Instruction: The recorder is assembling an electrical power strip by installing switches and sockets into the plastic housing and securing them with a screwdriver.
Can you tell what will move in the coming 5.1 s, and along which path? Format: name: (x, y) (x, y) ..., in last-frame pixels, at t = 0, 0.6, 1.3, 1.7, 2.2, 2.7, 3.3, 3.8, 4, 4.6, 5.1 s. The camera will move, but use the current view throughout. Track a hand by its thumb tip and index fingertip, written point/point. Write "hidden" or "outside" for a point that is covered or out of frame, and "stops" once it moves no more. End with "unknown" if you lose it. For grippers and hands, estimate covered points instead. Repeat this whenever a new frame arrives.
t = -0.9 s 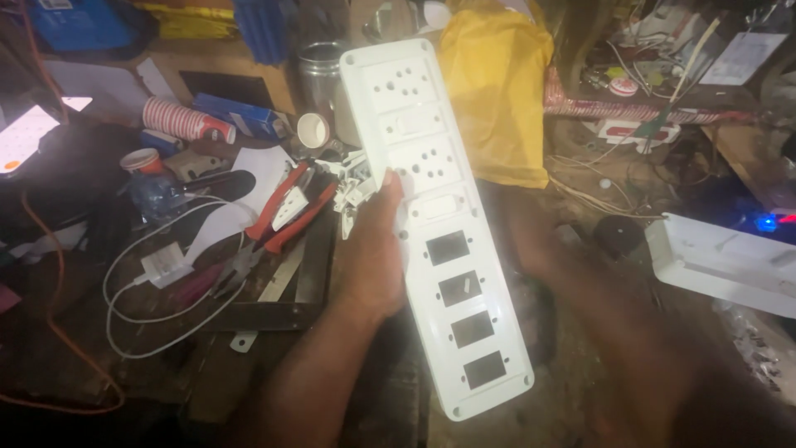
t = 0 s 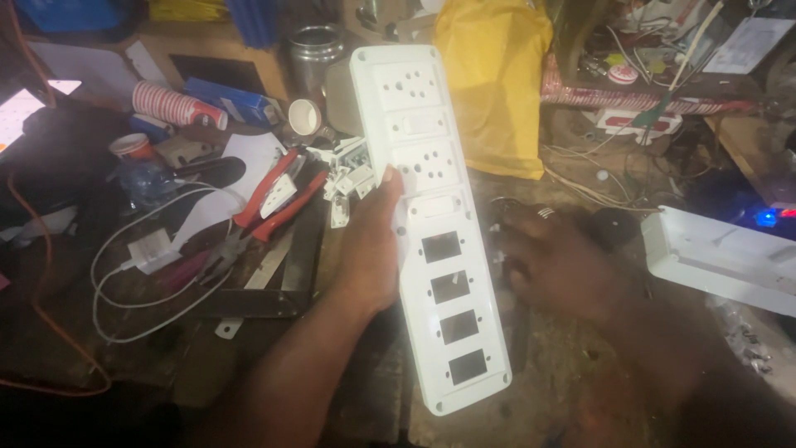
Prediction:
white power strip faceplate: (434, 228) (431, 231) (442, 228) (455, 238) (460, 247) (464, 249) (452, 251) (455, 249) (458, 242) stops
left hand: (388, 178)/(419, 173) (370, 175)/(417, 168) (377, 181)/(395, 189) (419, 203)/(435, 206) (438, 213)/(456, 217) (434, 217)/(460, 223) (420, 218)/(443, 213) (426, 220)/(446, 215) (430, 212)/(455, 209) (435, 219)/(460, 223) (435, 217)/(458, 220)
right hand: (513, 270)/(491, 235) (502, 272)/(490, 235) (488, 264)/(479, 219) (475, 289)/(463, 257) (469, 300)/(461, 272) (466, 301)/(465, 281) (462, 295)/(454, 276) (464, 301)/(457, 275) (467, 299)/(463, 272) (471, 305)/(472, 285) (475, 298)/(474, 278)

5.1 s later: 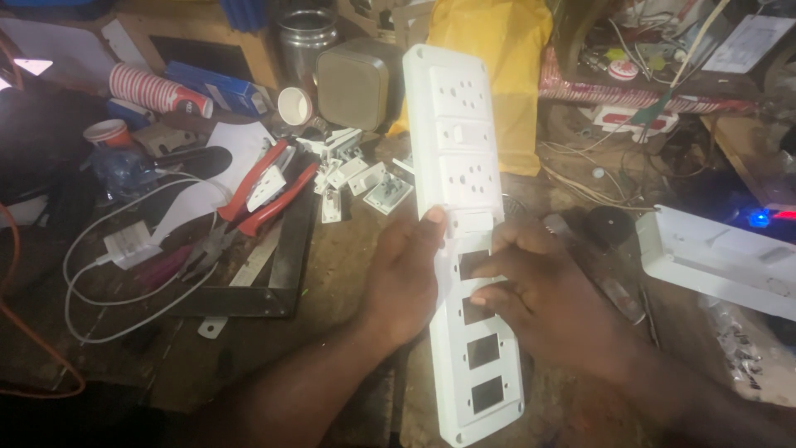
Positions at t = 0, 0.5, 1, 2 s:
white power strip faceplate: (465, 243) (456, 239) (463, 242) (472, 261)
left hand: (438, 213)/(461, 216) (418, 206)/(439, 221) (430, 208)/(452, 218) (440, 232)/(455, 206)
right hand: (478, 298)/(477, 277) (499, 281)/(502, 273) (516, 241)/(519, 220) (474, 268)/(467, 212)

